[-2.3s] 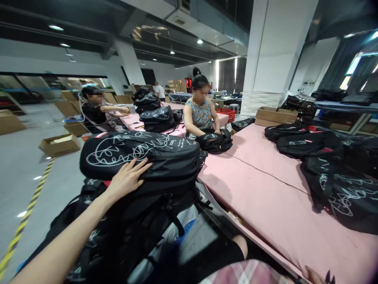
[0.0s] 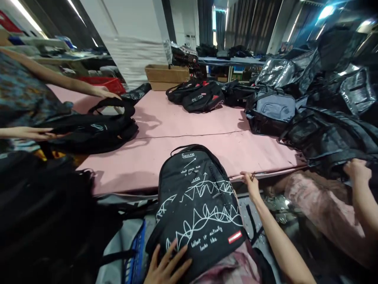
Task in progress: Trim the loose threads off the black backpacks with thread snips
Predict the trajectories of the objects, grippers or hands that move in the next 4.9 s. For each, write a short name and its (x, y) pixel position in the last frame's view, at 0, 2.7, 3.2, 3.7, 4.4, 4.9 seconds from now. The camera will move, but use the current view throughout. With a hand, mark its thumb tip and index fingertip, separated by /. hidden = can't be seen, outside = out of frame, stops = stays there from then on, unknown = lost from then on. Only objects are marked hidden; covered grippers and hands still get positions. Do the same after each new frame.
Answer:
black backpack with white scribble print: (198, 211) hidden (193, 202) (200, 199) (197, 195) (201, 202)
small black thread snips: (252, 176) (241, 161) stops

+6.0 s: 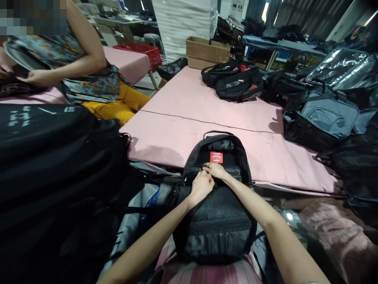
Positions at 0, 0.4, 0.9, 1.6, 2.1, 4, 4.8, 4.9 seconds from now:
black backpack with white scribble print: (216, 199) (217, 204) (219, 199) (219, 192) (238, 200) (229, 202) (233, 201) (233, 199)
small black thread snips: (206, 166) (214, 169) (224, 173) (266, 191) (274, 192) (213, 232) (229, 227) (252, 206)
left hand: (210, 179)/(211, 181) (191, 181)/(201, 177) (206, 170)/(214, 169) (184, 146)/(188, 146) (193, 171)/(190, 166) (201, 181)/(200, 181) (218, 133)/(218, 131) (228, 140)/(228, 140)
right hand: (203, 166)/(203, 165) (227, 176)/(227, 179) (224, 174)/(221, 171) (275, 190)/(265, 190) (274, 190)/(271, 178) (214, 229)/(207, 227) (230, 221)/(223, 221) (252, 205)/(248, 203)

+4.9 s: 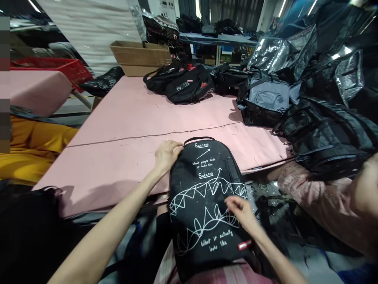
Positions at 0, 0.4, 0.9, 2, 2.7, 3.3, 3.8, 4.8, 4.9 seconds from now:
black backpack with white scribble print: (208, 207) (212, 204) (211, 201) (203, 195) (190, 212) (198, 231) (201, 227) (203, 210) (203, 210)
small black thread snips: (230, 202) (237, 169) (232, 162) (263, 231) (244, 214) (216, 225) (228, 243) (230, 262) (231, 263)
left hand: (184, 149)/(185, 148) (223, 162)/(223, 159) (223, 160)/(222, 161) (160, 227)/(160, 213) (173, 216)/(155, 190) (190, 229)/(193, 209) (203, 212)/(207, 196) (182, 273)/(198, 274) (185, 271)/(197, 271)
right hand: (226, 204)/(223, 203) (240, 171)/(240, 168) (233, 163)/(232, 161) (256, 240)/(254, 239) (242, 210)/(238, 212) (218, 224)/(210, 225) (216, 246)/(215, 249) (229, 251)/(220, 260) (230, 252)/(219, 263)

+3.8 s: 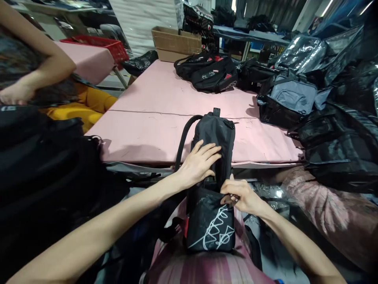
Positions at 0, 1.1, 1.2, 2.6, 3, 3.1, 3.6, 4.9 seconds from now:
black backpack with white scribble print: (211, 183) (213, 174) (213, 174) (175, 137) (185, 134) (188, 135) (198, 162) (212, 172)
small black thread snips: (232, 198) (229, 216) (230, 217) hidden hidden hidden (220, 179) (231, 201)
left hand: (214, 174)/(219, 162) (192, 211)/(204, 216) (194, 210)/(203, 213) (195, 155)/(205, 146) (201, 169)/(213, 151) (203, 169)/(216, 154) (204, 171)/(212, 154) (214, 204)/(213, 204)
right hand: (222, 197)/(220, 200) (230, 208)/(221, 213) (231, 209)/(220, 215) unknown

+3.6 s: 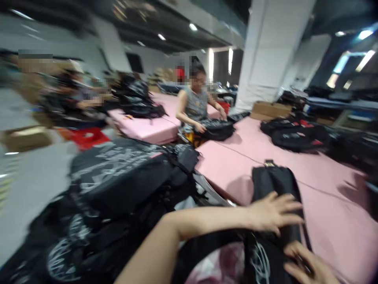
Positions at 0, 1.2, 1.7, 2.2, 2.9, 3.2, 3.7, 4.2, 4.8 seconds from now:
black backpack with white scribble print: (276, 221) (286, 244) (293, 245) (374, 212) (332, 214) (335, 214) (342, 220) (353, 227) (370, 231)
small black thread snips: (301, 263) outside outside (335, 282) outside outside outside outside outside
left hand: (283, 236)/(297, 223) outside (307, 171)/(295, 174) unknown
right hand: (284, 266)/(286, 260) outside outside outside (368, 221)/outside (360, 220)/(360, 225) outside outside outside

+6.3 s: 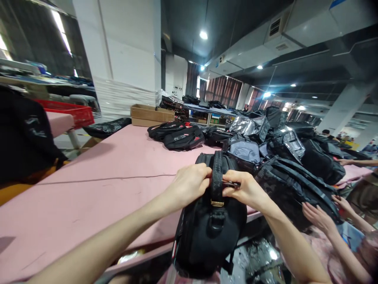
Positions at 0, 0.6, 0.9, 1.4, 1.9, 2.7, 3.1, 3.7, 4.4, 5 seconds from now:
black backpack with white scribble print: (211, 215) (209, 219) (209, 217) (208, 217) (208, 213) (211, 214) (210, 222) (206, 224) (208, 221) (208, 221)
small black thread snips: (231, 185) (242, 199) (246, 193) (239, 187) (246, 186) (247, 186) (243, 200) (237, 205) stops
left hand: (208, 179)/(208, 186) (220, 180)/(214, 181) (221, 169)/(215, 175) (219, 175)/(217, 180) (210, 196)/(208, 198) (208, 196)/(208, 203) (200, 199)/(204, 205) (197, 203)/(199, 213) (205, 203)/(206, 207) (199, 202)/(198, 210)
right hand: (222, 190)/(221, 191) (230, 196)/(226, 196) (237, 189)/(236, 191) (236, 186)/(234, 181) (237, 183)/(237, 181) (238, 184)/(239, 181) (240, 209)/(241, 200) (233, 210)/(234, 202) stops

